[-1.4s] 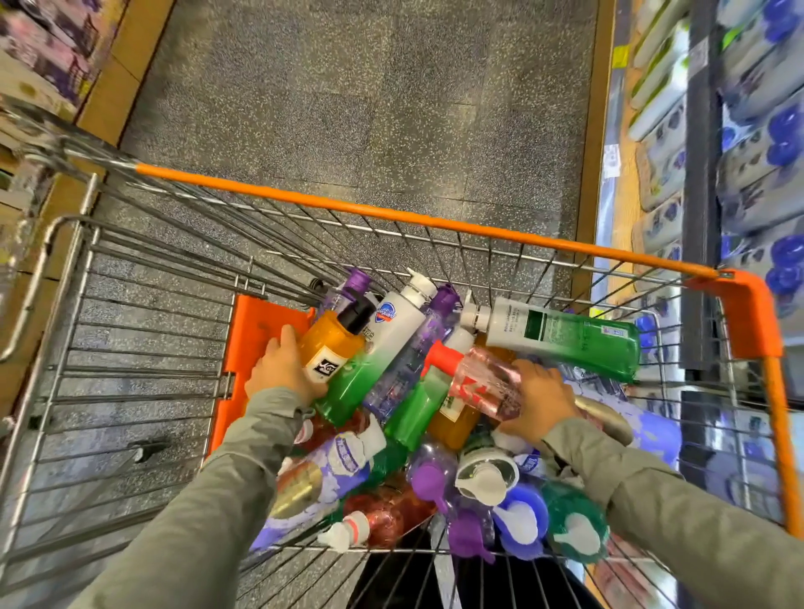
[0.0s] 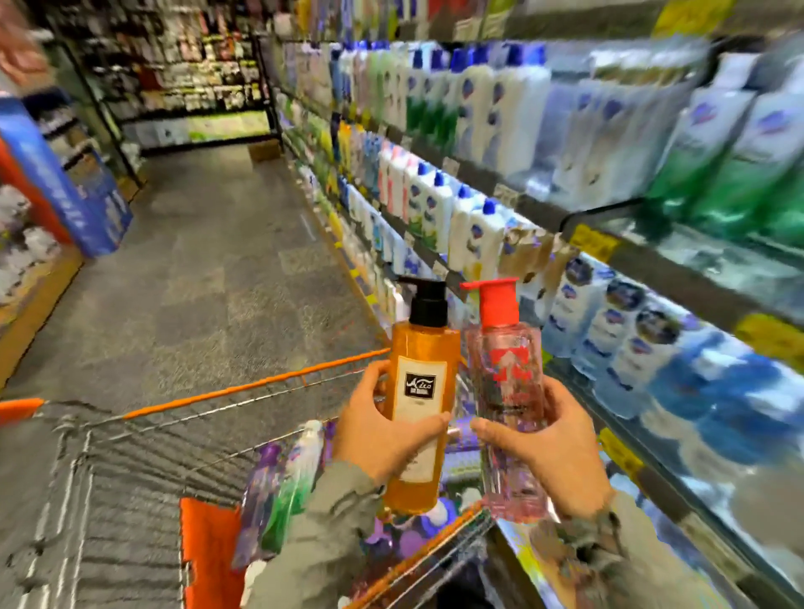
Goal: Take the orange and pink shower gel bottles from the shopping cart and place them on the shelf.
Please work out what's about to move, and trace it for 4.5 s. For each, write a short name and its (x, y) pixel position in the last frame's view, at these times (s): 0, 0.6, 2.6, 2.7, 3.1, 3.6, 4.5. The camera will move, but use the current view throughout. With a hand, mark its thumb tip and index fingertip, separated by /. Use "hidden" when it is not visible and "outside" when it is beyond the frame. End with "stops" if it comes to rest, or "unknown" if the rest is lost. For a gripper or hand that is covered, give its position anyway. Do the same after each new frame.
orange shower gel bottle with black pump: (421, 408) (718, 372) hidden hidden hidden hidden hidden
clear pink shower gel bottle with red pump: (509, 412) outside hidden hidden hidden hidden hidden
left hand: (451, 425)/(413, 381) (733, 397)/(656, 318) unknown
right hand: (470, 433)/(502, 382) (755, 438)/outside unknown

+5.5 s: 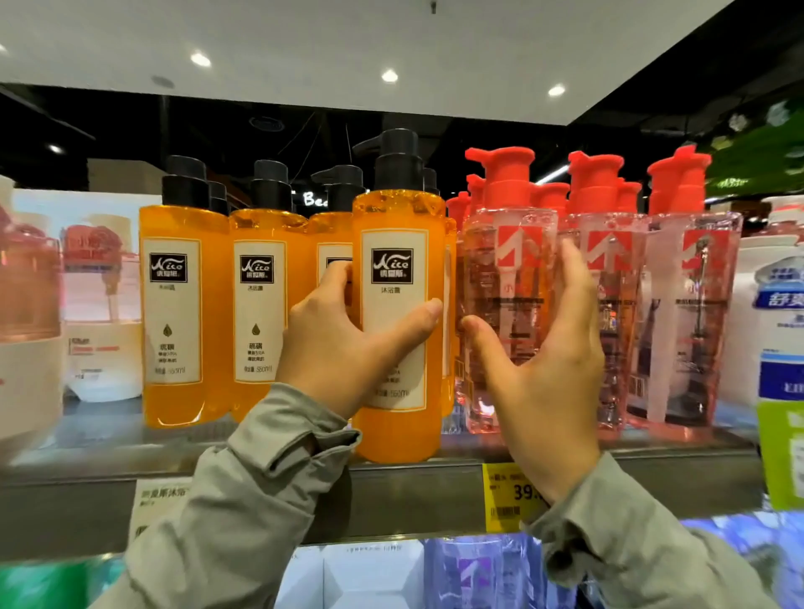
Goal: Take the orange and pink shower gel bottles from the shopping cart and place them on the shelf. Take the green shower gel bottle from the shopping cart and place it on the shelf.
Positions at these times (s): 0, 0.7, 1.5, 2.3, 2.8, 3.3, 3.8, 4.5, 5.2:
orange shower gel bottle with black pump: (397, 314) (401, 314) (416, 300) (406, 313) (447, 311) (478, 319) (478, 319) hidden hidden
left hand: (455, 307)/(389, 274) (443, 316)/(391, 273) (466, 303)/(400, 267) (454, 302)/(380, 280) (487, 308)/(394, 270) (479, 363)/(414, 312) outside/(211, 573) unknown
right hand: (470, 319)/(559, 242) (485, 319)/(521, 258) (493, 340)/(529, 269) (455, 369)/(471, 298) (498, 369)/(519, 312) (506, 375)/(525, 310) outside/(357, 525) unknown

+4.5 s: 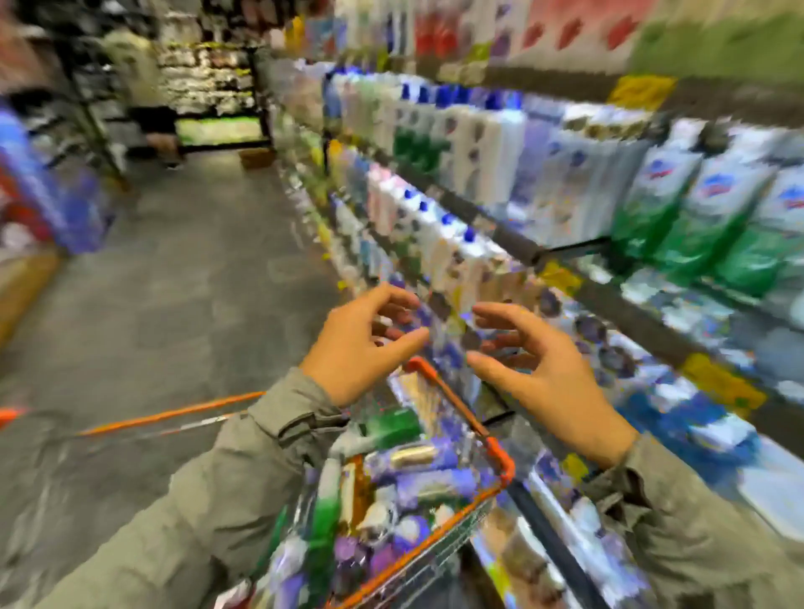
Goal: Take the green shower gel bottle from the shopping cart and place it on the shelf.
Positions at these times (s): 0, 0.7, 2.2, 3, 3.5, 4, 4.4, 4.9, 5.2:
green and white Safeguard pump bottle: hidden (248, 472) (278, 487) (291, 447) (293, 421) (301, 354) (373, 314) (616, 270) (697, 290)
green and white Safeguard pump bottle: (381, 432) (381, 432) (370, 420) (355, 419) (342, 386) (351, 352) (471, 351) outside outside
left hand: (432, 338)/(421, 311) (241, 511)/(234, 487) (302, 493)/(267, 480) (312, 455)/(282, 443) (324, 423)/(282, 412) (342, 343)/(276, 330) (427, 301)/(348, 266) (712, 268)/(617, 205) (791, 284)/(696, 225)
right hand: (460, 360)/(468, 311) (301, 463)/(291, 429) (373, 463)/(360, 429) (368, 463)/(349, 420) (347, 422)/(347, 377) (360, 353)/(361, 311) (498, 323)/(457, 283) outside outside

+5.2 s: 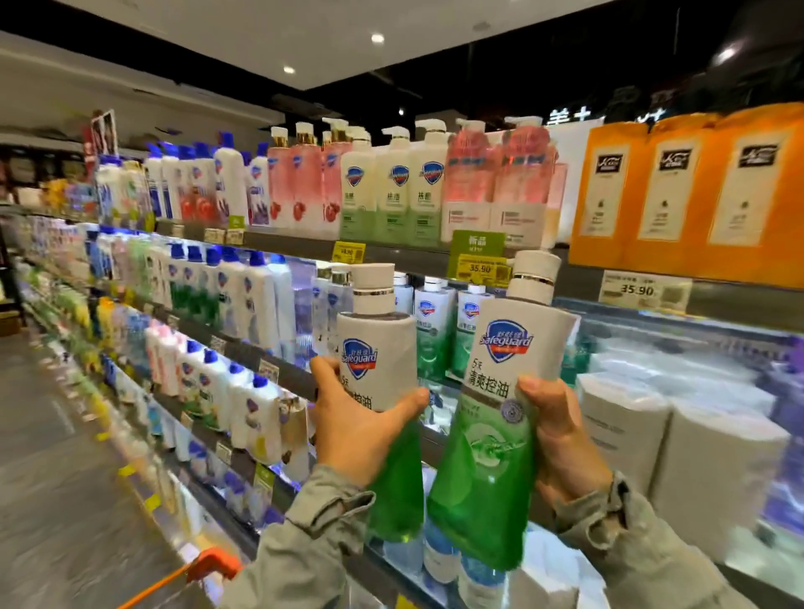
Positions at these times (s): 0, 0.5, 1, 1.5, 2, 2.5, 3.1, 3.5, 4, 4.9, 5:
green and white Safeguard pump bottle: (381, 414) (395, 360) (398, 340) (416, 358) (419, 356) (417, 344) (416, 336) (415, 338) (406, 333) (388, 328) (388, 328)
green and white Safeguard pump bottle: (499, 424) (492, 359) (443, 340) (464, 359) (466, 360) (472, 350) (464, 343) (463, 341) (466, 337) stops
left hand: (425, 397)/(356, 366) (438, 362)/(379, 341) (425, 351)/(389, 330) (444, 367)/(408, 346) (448, 366)/(409, 345) (445, 351)/(407, 336) (441, 343)/(407, 330) (441, 342)/(405, 328) (430, 336)/(395, 322) (407, 330)/(370, 313) (405, 332)/(369, 313)
right hand: (516, 380)/(477, 355) (491, 369)/(487, 341) (434, 362)/(454, 322) (459, 360)/(479, 349) (459, 382)/(478, 358) (469, 365)/(478, 349) (462, 356)/(492, 337) (460, 355)/(483, 333) (460, 363)/(487, 341) (458, 372)/(482, 348) (459, 373)/(482, 348)

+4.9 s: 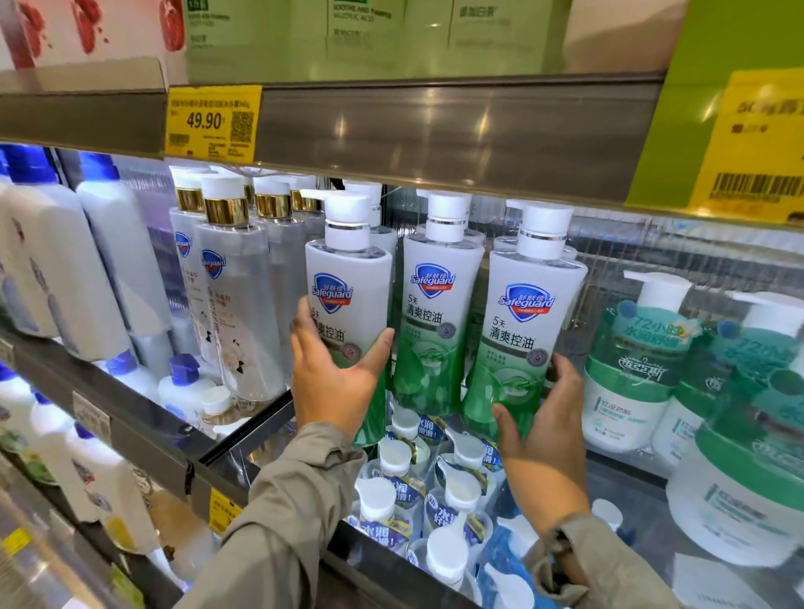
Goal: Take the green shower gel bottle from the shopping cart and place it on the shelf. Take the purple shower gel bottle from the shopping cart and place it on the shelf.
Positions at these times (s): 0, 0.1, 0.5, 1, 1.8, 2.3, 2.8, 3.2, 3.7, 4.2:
left hand: (390, 329)/(306, 291) (386, 331)/(303, 291) (379, 324)/(293, 286) (361, 405)/(296, 355) unknown
right hand: (496, 407)/(544, 356) (497, 408)/(545, 357) (494, 414)/(542, 358) (483, 462)/(510, 420) unknown

